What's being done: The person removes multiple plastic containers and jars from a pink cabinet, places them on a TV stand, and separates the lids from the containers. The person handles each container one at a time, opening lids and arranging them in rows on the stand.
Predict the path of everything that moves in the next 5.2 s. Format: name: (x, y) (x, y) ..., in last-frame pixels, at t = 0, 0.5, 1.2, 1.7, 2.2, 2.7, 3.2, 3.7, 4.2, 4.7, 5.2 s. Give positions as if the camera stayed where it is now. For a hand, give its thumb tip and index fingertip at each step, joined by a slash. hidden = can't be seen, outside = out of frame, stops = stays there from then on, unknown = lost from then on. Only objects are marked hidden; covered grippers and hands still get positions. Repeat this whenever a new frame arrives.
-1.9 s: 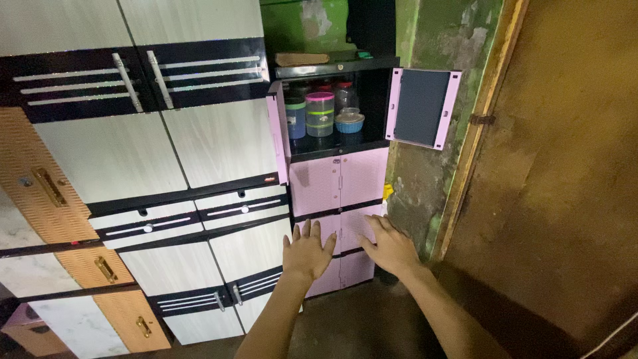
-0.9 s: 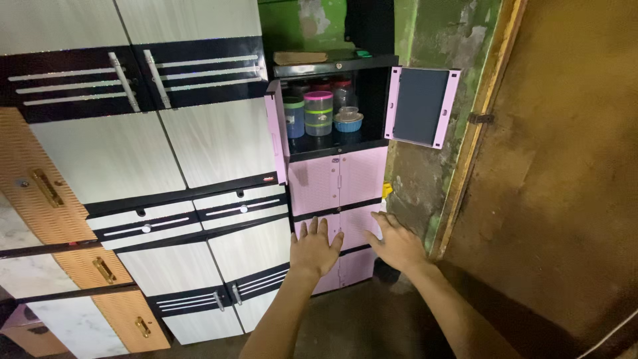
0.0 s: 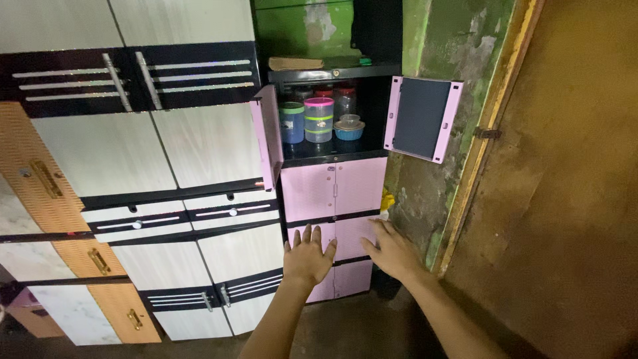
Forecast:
pink lid: (318, 102) (318, 102) (318, 102) (318, 102) (318, 102) (328, 94) (336, 93) (366, 105) (420, 169) (525, 281) (562, 350)
clear bluish round container: (318, 112) (318, 112) (318, 112) (318, 112) (318, 112) (329, 105) (336, 103) (363, 120) (410, 186) (500, 294) hidden
left hand: (333, 241)/(315, 228) (338, 208)/(324, 198) (323, 150)/(316, 145) (328, 125)/(320, 123) (321, 106)/(314, 106) (320, 99)/(316, 98) (327, 96)/(325, 98) (352, 113)/(349, 113) (403, 172)/(403, 170) (501, 275)/(500, 269) (534, 339)/(529, 327)
right hand: (363, 240)/(374, 218) (365, 204)/(374, 188) (342, 142)/(351, 133) (338, 124)/(348, 114) (336, 109)/(348, 96) (332, 103)/(344, 91) (338, 105)/(352, 90) (364, 119)/(384, 99) (408, 184)/(440, 172) (507, 290)/(560, 302) (547, 358)/outside

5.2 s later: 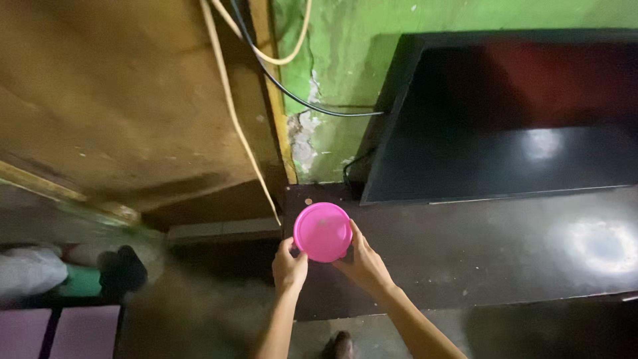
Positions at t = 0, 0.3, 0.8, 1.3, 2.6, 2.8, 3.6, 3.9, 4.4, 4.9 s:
pink lid: (323, 231) (324, 228) (330, 229) (330, 229) (367, 211) (376, 223) (373, 240) stops
left hand: (306, 247)/(293, 239) (305, 242)/(295, 231) (303, 242)/(293, 230) (308, 246)/(311, 242) (320, 253)/(299, 244) (315, 253)/(295, 241) (312, 250)/(291, 244) (295, 259)/(277, 253) (169, 319)/(162, 316) outside
right hand: (332, 263)/(354, 219) (335, 260)/(350, 219) (341, 262)/(352, 226) (338, 259)/(330, 227) (385, 217)/(389, 206) (395, 228)/(398, 221) (375, 244)/(388, 221) (332, 254)/(336, 229) (187, 302)/(182, 278) outside

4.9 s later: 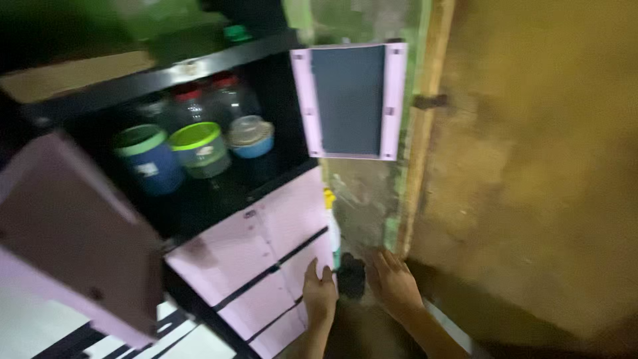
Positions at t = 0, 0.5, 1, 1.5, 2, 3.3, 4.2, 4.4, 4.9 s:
lime green lid: (194, 136) (194, 136) (194, 136) (202, 125) (222, 125) outside outside outside outside
clear bluish round container: (201, 156) (201, 156) (201, 156) (214, 148) (233, 153) outside hidden hidden hidden
left hand: (326, 267)/(313, 260) (212, 199)/(202, 190) (191, 154)/(185, 156) (191, 136)/(186, 141) (208, 152)/(204, 145) outside outside outside outside
right hand: (370, 268)/(371, 252) (259, 187)/(264, 173) (228, 127)/(236, 117) (221, 128)/(227, 118) (242, 128)/(251, 118) outside outside outside outside

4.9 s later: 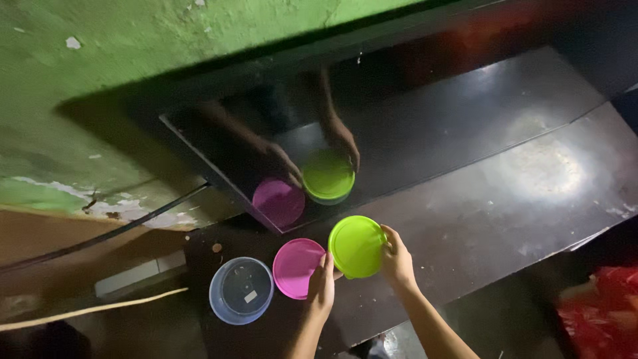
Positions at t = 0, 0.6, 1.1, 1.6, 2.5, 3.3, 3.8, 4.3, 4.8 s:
lime green lid: (358, 246) (344, 247) (344, 245) (345, 245) (384, 237) (385, 246) (385, 246) hidden hidden
clear bluish round container: hidden hidden hidden (323, 266) (335, 253) (338, 266) (338, 266) hidden hidden
left hand: (327, 255)/(329, 250) (316, 270)/(317, 266) (320, 276)/(332, 276) (321, 273)/(327, 269) (314, 268)/(304, 265) (297, 279)/(281, 274) outside outside unknown
right hand: (385, 244)/(383, 228) (339, 283)/(344, 236) (334, 283)/(341, 245) (340, 285)/(343, 244) (404, 231)/(408, 223) (367, 247)/(373, 221) outside/(209, 345) outside unknown

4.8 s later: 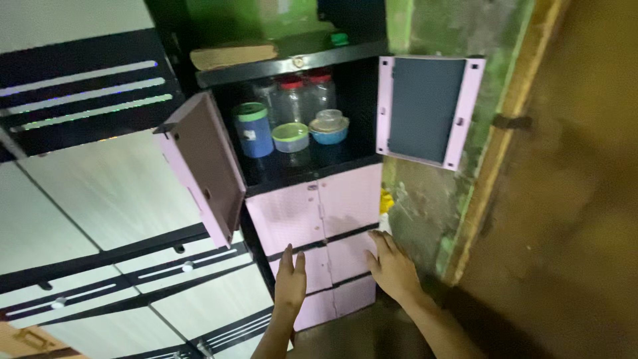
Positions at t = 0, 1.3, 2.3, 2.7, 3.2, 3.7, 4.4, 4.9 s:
translucent yellow-green lid: (290, 132) (290, 132) (290, 132) (290, 132) (284, 122) (270, 132) (268, 212) outside
shallow clear round container: (292, 145) (292, 145) (292, 145) (292, 145) (285, 137) (277, 149) (275, 215) outside
left hand: (301, 253)/(287, 244) (298, 130)/(297, 125) (282, 120)/(278, 118) (284, 121)/(279, 118) (289, 119)/(286, 117) (277, 118)/(266, 128) (292, 192)/(281, 198) outside
right hand: (367, 251)/(373, 231) (328, 141)/(340, 133) (301, 113)/(304, 101) (302, 116)/(301, 107) (298, 111)/(296, 108) (302, 113)/(299, 110) (314, 157)/(304, 155) (276, 336)/(256, 347)

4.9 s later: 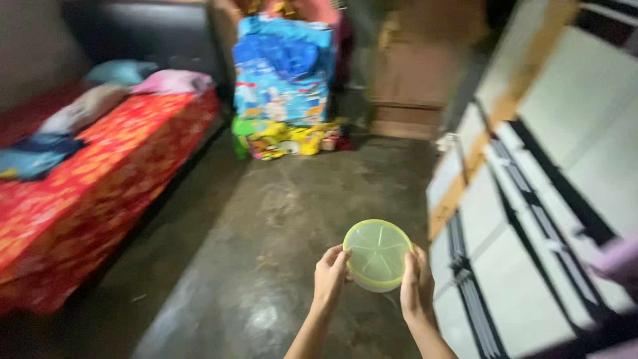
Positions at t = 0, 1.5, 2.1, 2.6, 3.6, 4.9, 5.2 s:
translucent yellow-green lid: (378, 251) outside outside outside outside outside outside
shallow clear round container: (378, 269) outside outside outside outside outside outside
left hand: (346, 252)/(349, 247) outside outside outside outside outside outside
right hand: (413, 255)/(410, 247) outside outside outside outside outside outside

